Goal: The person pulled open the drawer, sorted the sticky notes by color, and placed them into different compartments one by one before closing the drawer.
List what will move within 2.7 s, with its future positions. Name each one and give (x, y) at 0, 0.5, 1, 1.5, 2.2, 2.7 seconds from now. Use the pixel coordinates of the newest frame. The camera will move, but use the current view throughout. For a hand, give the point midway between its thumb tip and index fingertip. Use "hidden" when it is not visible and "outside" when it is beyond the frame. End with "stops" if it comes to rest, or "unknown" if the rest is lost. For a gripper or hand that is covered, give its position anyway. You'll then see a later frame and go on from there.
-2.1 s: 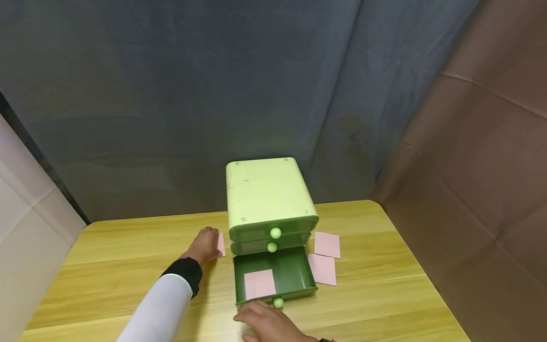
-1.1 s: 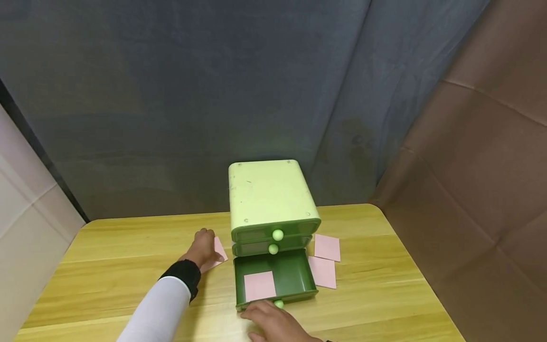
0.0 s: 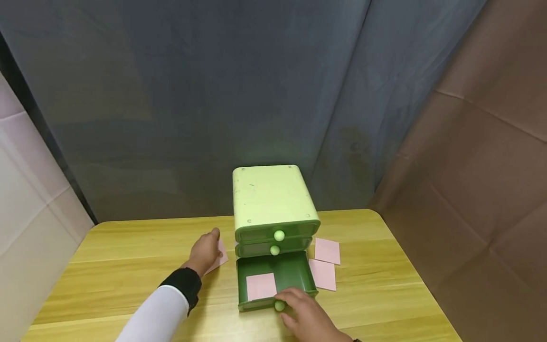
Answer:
pink sticky note: (220, 256) (216, 260) (214, 268) (235, 269) (268, 280) (267, 284)
left hand: (226, 247) (222, 250) (218, 259) (239, 265) (275, 276) (275, 277)
right hand: (284, 307) (305, 303) (317, 303) (328, 300) (338, 303) (340, 300)

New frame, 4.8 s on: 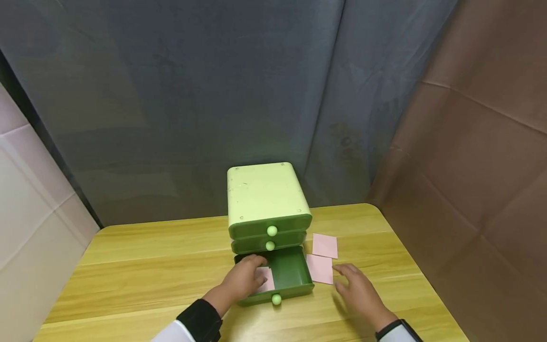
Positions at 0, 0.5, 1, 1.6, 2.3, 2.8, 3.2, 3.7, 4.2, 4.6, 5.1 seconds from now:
pink sticky note: (320, 269) (320, 269) (313, 266) (312, 265) (312, 267) (321, 274) (325, 274) (322, 262) (301, 260) (280, 269) (261, 280)
left hand: (273, 272) (280, 285) (290, 300) (297, 314) (295, 316) (293, 317) (287, 316) (279, 315) (265, 317) (256, 318) (252, 320)
right hand: (340, 276) (330, 268) (320, 267) (320, 265) (322, 271) (322, 267) (330, 263) (332, 255) (314, 256) (292, 263) (270, 273)

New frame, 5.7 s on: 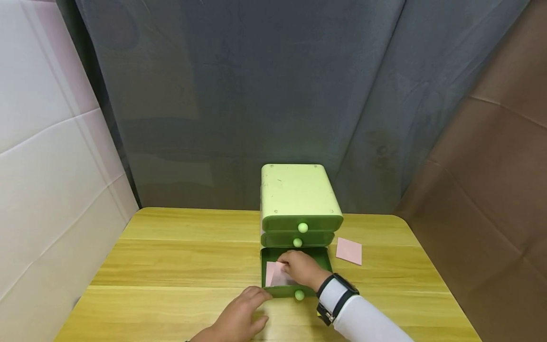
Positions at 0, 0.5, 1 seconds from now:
left hand: (276, 309) (278, 310) (287, 312)

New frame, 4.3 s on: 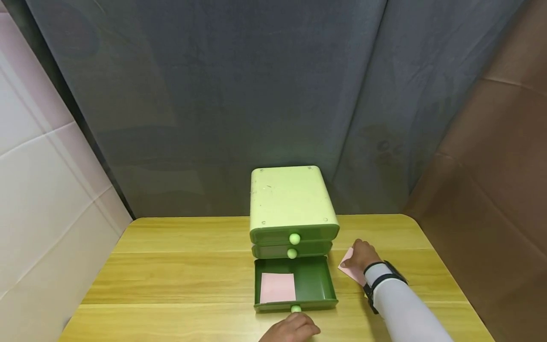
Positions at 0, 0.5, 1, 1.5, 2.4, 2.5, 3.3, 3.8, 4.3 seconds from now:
pink sticky note: (350, 266) (355, 267) (358, 269) (357, 271) (316, 277) (312, 280) (306, 291) stops
left hand: (327, 341) outside outside outside (297, 340) (292, 338) (278, 335) stops
right hand: (355, 260) (361, 257) (363, 257) (363, 260) (324, 270) (320, 273) (314, 290) (307, 282) (308, 280)

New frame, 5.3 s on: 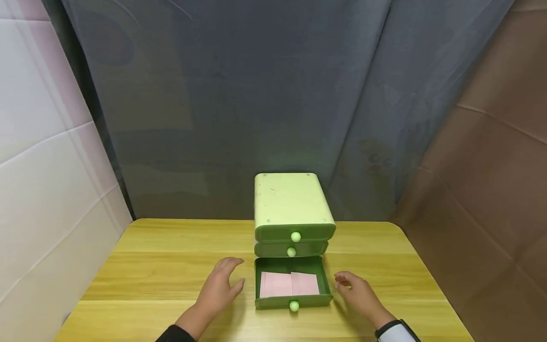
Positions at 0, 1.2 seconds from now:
left hand: (250, 271) (242, 212)
right hand: (341, 281) (316, 317)

